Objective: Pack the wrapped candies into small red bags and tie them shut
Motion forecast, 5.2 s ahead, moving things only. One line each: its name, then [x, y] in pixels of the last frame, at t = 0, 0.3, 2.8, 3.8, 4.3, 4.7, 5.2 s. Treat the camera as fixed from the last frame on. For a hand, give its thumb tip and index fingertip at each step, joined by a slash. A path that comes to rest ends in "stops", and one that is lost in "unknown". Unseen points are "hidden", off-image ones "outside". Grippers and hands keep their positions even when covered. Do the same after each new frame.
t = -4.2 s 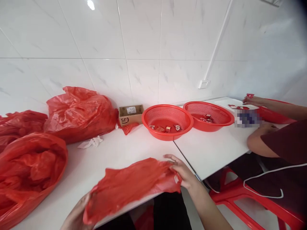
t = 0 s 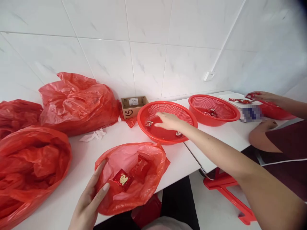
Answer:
small red plastic bag: [130, 177] [131, 178] [129, 179] [123, 190] [110, 188] [120, 185] [80, 228]
left hand: [109, 179]/[105, 161] [108, 183]/[104, 164] [89, 185]/[84, 173] [83, 216]/[86, 217] [50, 198]/[54, 183] [47, 195]/[51, 194] [77, 178]/[82, 136]
right hand: [157, 130]/[156, 121] [174, 138]/[174, 136] unknown

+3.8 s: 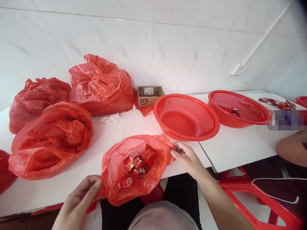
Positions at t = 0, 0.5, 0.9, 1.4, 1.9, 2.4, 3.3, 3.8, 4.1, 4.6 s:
small red plastic bag: [136, 167] [131, 162] [140, 161] [110, 186] [126, 153] [125, 157] [136, 142] [124, 177] [129, 187] [144, 160]
left hand: [103, 180]/[104, 182] [83, 159]/[83, 149] [81, 156]/[82, 156] [107, 146]/[110, 110] [119, 115]/[118, 134] [120, 138]/[125, 138] [113, 162]/[114, 174] [127, 137]/[124, 134] [140, 155]/[140, 156] [126, 137]/[133, 139]
right hand: [170, 150]/[170, 151] [189, 113]/[193, 115] [196, 109]/[203, 114] [150, 120]/[146, 117] [124, 124]/[123, 118] [125, 122]/[116, 123] [139, 105]/[143, 112] [112, 137]/[127, 130] [122, 127]/[135, 125] [133, 118]/[145, 121]

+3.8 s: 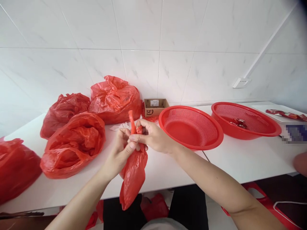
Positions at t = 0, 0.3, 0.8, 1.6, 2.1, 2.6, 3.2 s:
small red plastic bag: [134, 172] [137, 185] [150, 161] [149, 171] [147, 160] [149, 164] [139, 169]
left hand: [138, 140]/[135, 138] [146, 159]/[146, 160] [135, 141]/[141, 144] [144, 146]/[144, 153] [145, 155]/[143, 152] [145, 160]/[140, 153] [142, 154]/[139, 148]
right hand: [127, 138]/[137, 135] [135, 132]/[144, 130] [142, 125]/[152, 128] [145, 134]/[141, 120] [148, 147]/[145, 143] [150, 155]/[146, 152] [147, 153]/[147, 153]

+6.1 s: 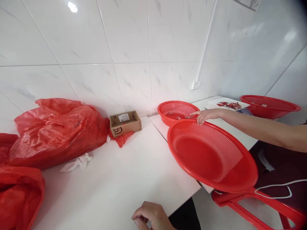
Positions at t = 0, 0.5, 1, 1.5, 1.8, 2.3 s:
small red plastic bag: hidden hidden hidden hidden [68, 186] [96, 162]
large open red sack of bags: [18, 198] outside outside outside [8, 228] [4, 223]
right hand: [138, 221]/[131, 223] [136, 222]/[132, 227] [129, 221]/[126, 227] [56, 210]/[65, 195] [78, 186]/[78, 188] [141, 139]/[143, 141]

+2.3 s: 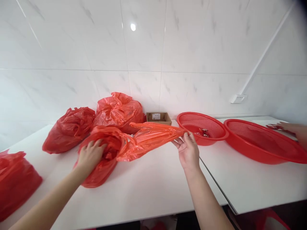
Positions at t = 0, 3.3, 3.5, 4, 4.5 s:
small red plastic bag: [149, 139] [167, 196] [166, 199] [161, 190] [158, 190]
small orange-red candy: hidden [183, 144] [162, 180] [151, 181] [151, 181]
dark red candy packet: hidden hidden [176, 193] [170, 183] [170, 183]
left hand: [101, 149]/[106, 145] [137, 174]/[136, 164] [139, 173]/[137, 162] [139, 179]/[135, 163] [133, 180]/[129, 164]
right hand: [185, 132]/[184, 135] [181, 151]/[178, 148] [166, 182]/[159, 177] [186, 163]/[180, 149] [196, 165]/[190, 159]

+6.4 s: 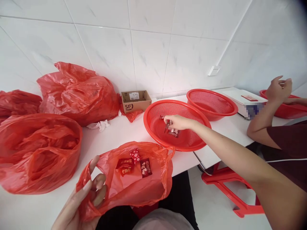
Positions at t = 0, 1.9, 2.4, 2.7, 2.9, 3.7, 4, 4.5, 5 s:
small red plastic bag: [130, 179] [118, 184] [90, 200] [97, 187] [100, 185] [113, 187] [120, 167] [127, 166] [120, 189]
right hand: [170, 128]/[166, 126] [160, 186]/[174, 176] [172, 139]/[157, 144] [170, 117]/[158, 118] [156, 114]/[148, 112] [112, 163]/[103, 157] [116, 140]/[106, 136] [133, 122]/[136, 128] [104, 135]/[109, 141]

